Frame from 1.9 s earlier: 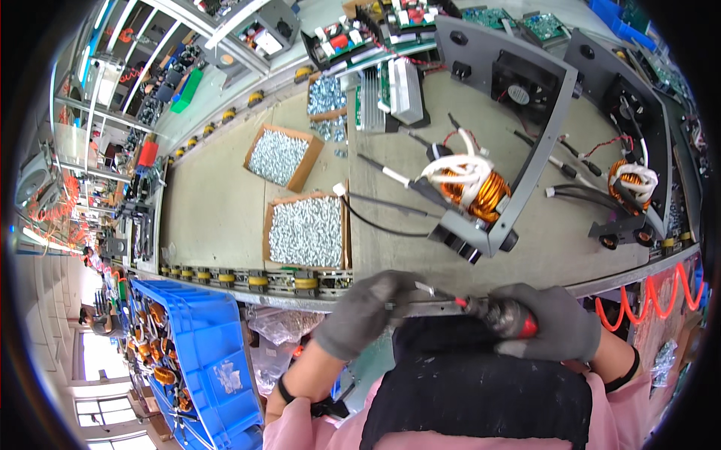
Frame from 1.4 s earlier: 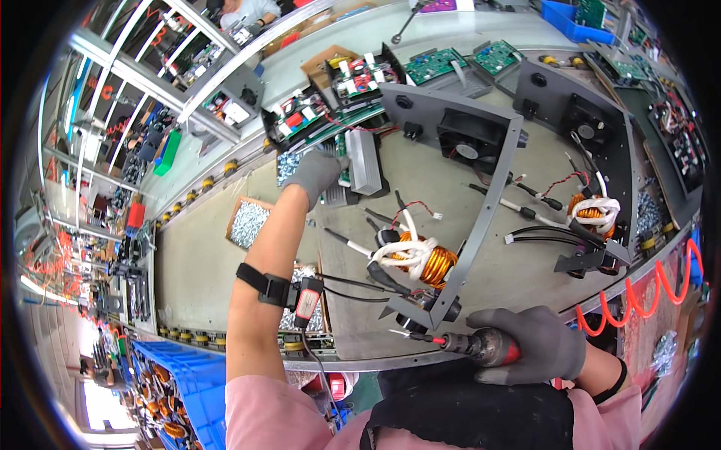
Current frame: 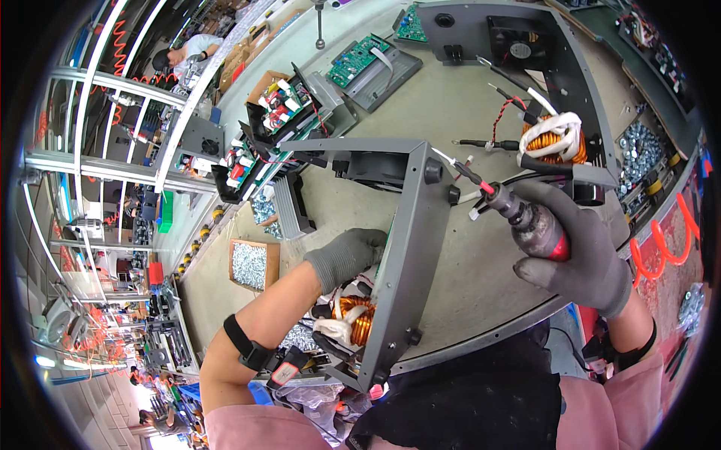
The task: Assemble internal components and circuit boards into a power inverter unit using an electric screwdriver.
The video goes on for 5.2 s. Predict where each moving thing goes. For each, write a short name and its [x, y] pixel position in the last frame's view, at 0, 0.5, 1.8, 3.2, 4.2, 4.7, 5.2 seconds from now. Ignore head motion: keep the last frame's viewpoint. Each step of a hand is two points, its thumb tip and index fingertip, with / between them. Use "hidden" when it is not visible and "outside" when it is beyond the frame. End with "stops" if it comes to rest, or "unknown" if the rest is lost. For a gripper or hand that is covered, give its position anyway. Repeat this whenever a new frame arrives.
red and black power screwdriver: [532, 226] [405, 382] [519, 242] [502, 286] [497, 303] [506, 327] [485, 329]
finned aluminium heatsink module: [384, 247] hidden hidden [374, 268] stops
grey inverter chassis with copper coil: [394, 259] [406, 245] [392, 247] [389, 280] [389, 280] [389, 280] [385, 268]
left hand: [385, 252]/[390, 248] [403, 210]/[389, 233] [387, 213]/[396, 214] [377, 207]/[398, 200] [392, 240]/[407, 233] [356, 241]/[352, 228] [361, 270]/[359, 259]
right hand: [522, 277]/[527, 191] [417, 409]/[407, 358] [531, 270]/[527, 224] [486, 333]/[505, 259] [501, 334]/[505, 275] [503, 373]/[510, 312] [488, 363]/[490, 309]

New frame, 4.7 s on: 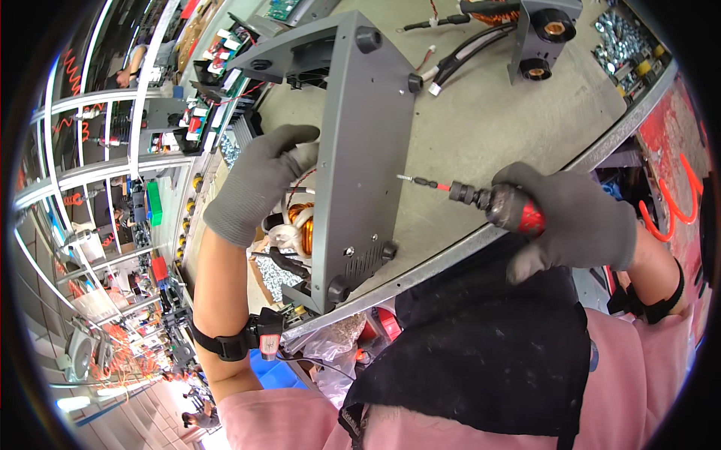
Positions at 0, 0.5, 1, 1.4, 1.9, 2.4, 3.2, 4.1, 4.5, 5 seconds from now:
red and black power screwdriver: [509, 208] [485, 219] [475, 211] [495, 204] [416, 164] [377, 167] [367, 161] [378, 132] [411, 39] [473, 29]
circuit board with red capacitors on black tray: [198, 121] [198, 121] [198, 121] [198, 121] [198, 121] [198, 121] [198, 121] [198, 121] [198, 121] [162, 128]
grey inverter chassis with copper coil: [355, 169] [355, 166] [347, 153] stops
left hand: [312, 135]/[312, 131] [334, 178]/[333, 172] [313, 148]/[324, 138] [265, 118]/[285, 110] [254, 103]/[287, 90] [230, 106]/[259, 83] [217, 104]/[243, 83] [246, 112]/[275, 87] [209, 151]/[229, 151] [172, 150]/[180, 151]
right hand: [518, 268]/[510, 191] [498, 261]/[486, 195] [495, 235]/[483, 188] [500, 245]/[493, 174] [413, 213]/[402, 129] [372, 211]/[370, 132] [366, 204]/[357, 126] [365, 170]/[365, 107] [386, 52]/[417, 29] [459, 31]/[465, 30]

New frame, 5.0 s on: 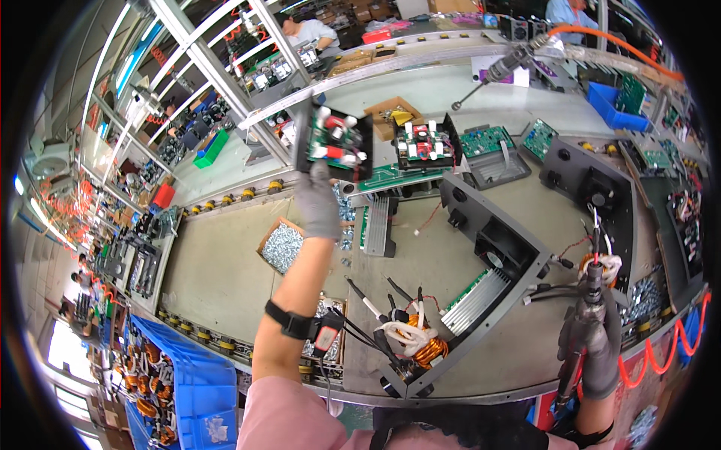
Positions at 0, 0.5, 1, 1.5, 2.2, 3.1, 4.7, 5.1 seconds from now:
red and black power screwdriver: [589, 313] [600, 350] [575, 358] [557, 344] [554, 340] [560, 334] [550, 371] [517, 384]
circuit board with red capacitors on black tray: [336, 141] [417, 247] [413, 258] [422, 266] [420, 268] [473, 278] [473, 278] [441, 252]
left hand: [322, 164]/[318, 166] [393, 213]/[408, 205] [393, 223]/[401, 220] [407, 242]/[421, 231] [405, 240]/[416, 232] [442, 223]/[452, 210] [466, 234]/[470, 227] [387, 258]/[421, 244]
right hand: [591, 324]/[581, 299] [611, 366]/[591, 332] [562, 393]/[570, 342] [549, 383]/[558, 330] [548, 370]/[557, 323] [546, 356]/[570, 305] [536, 402]/[541, 354] [504, 418]/[519, 371]

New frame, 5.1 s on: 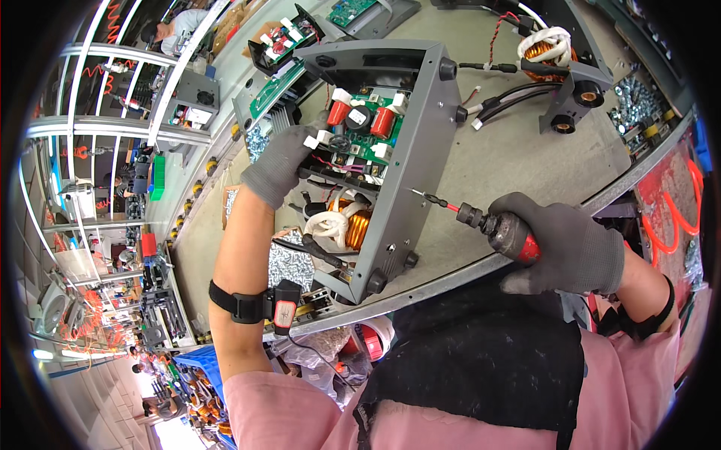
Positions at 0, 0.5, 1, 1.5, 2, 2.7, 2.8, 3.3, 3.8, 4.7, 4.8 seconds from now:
red and black power screwdriver: [509, 235] [508, 225] [474, 168] [466, 161] [567, 203] [553, 198] [552, 197] [496, 228] [505, 249] [585, 182] [602, 179]
finned aluminium heatsink module: [282, 117] [282, 117] [282, 117] [282, 117] [282, 117] [282, 117] [282, 117] [282, 117] [225, 187] [286, 25] [329, 39]
circuit board with red capacitors on black tray: [358, 126] [375, 126] [380, 130] stops
left hand: [305, 162]/[327, 129] [324, 140]/[333, 126] [308, 103]/[327, 81] [331, 117]/[354, 86] [258, 223]/[258, 222] [230, 215]/[240, 208] [226, 218]/[240, 207] [237, 219]/[234, 206] [244, 188]/[238, 202] [258, 36]/[286, 44] [307, 47]/[326, 57]
right hand: [513, 288]/[506, 217] [517, 263]/[503, 191] [464, 227]/[459, 130] [454, 207]/[452, 123] [557, 236]/[556, 166] [549, 229]/[543, 174] [549, 229]/[544, 178] [502, 262]/[488, 205] [507, 285]/[489, 228] [594, 229]/[564, 164] [607, 229]/[578, 163]

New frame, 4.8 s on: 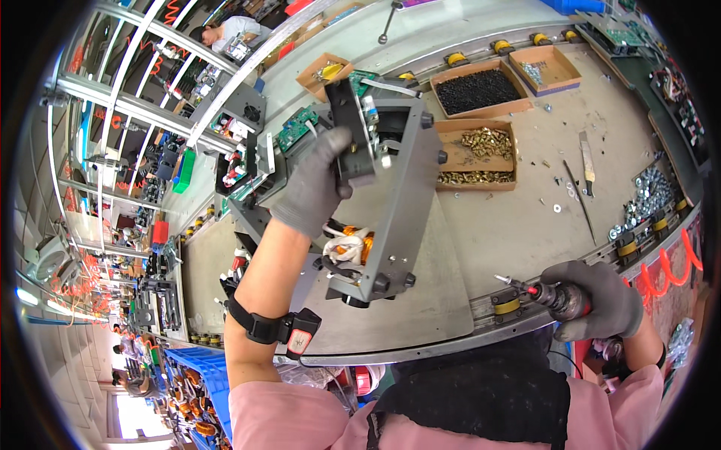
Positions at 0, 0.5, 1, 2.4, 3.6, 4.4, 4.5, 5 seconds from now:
red and black power screwdriver: [567, 300] [571, 248] [502, 190] [482, 185] [466, 191] [488, 230] [482, 246] [482, 250]
grey inverter chassis with copper coil: [392, 202] [383, 204] [378, 214] [382, 208] [379, 211] [379, 211] [378, 212] [367, 220]
left hand: [334, 136]/[351, 142] [367, 198]/[353, 198] [363, 207]/[357, 205] [374, 210]/[371, 197] [358, 160]/[368, 151] [347, 194]/[351, 192] [360, 211]/[361, 206] [358, 224]/[351, 210]
right hand: [557, 344]/[550, 282] [568, 282]/[561, 229] [509, 225]/[504, 185] [499, 211]/[486, 177] [470, 220]/[456, 167] [495, 265]/[493, 226] [496, 282]/[488, 241] [497, 280]/[482, 237]

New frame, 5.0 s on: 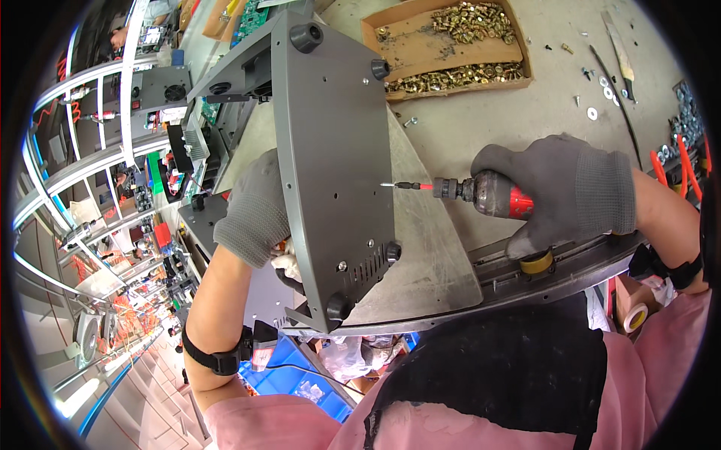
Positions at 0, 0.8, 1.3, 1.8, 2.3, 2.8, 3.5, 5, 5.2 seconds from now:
red and black power screwdriver: [498, 196] [493, 199] [492, 200] [472, 196] [491, 179] [434, 217] [501, 74] [517, 72] [515, 66]
circuit board with red capacitors on black tray: [172, 166] [172, 166] [172, 166] [172, 166] [172, 166] [172, 166] [182, 164] [263, 147] [278, 142]
left hand: [317, 186]/[305, 167] [316, 183]/[305, 169] [320, 183]/[311, 170] [310, 177]/[307, 153] [236, 155]/[250, 125] [214, 151]/[236, 146] [168, 182]/[168, 191] [212, 107]/[220, 99] [230, 99]/[241, 93]
right hand: [524, 244]/[496, 173] [521, 247]/[492, 177] [521, 244]/[490, 178] [501, 219]/[472, 165] [494, 225]/[481, 148] [425, 271]/[415, 167] [495, 155]/[473, 20] [510, 113]/[491, 55] [515, 112]/[495, 58]

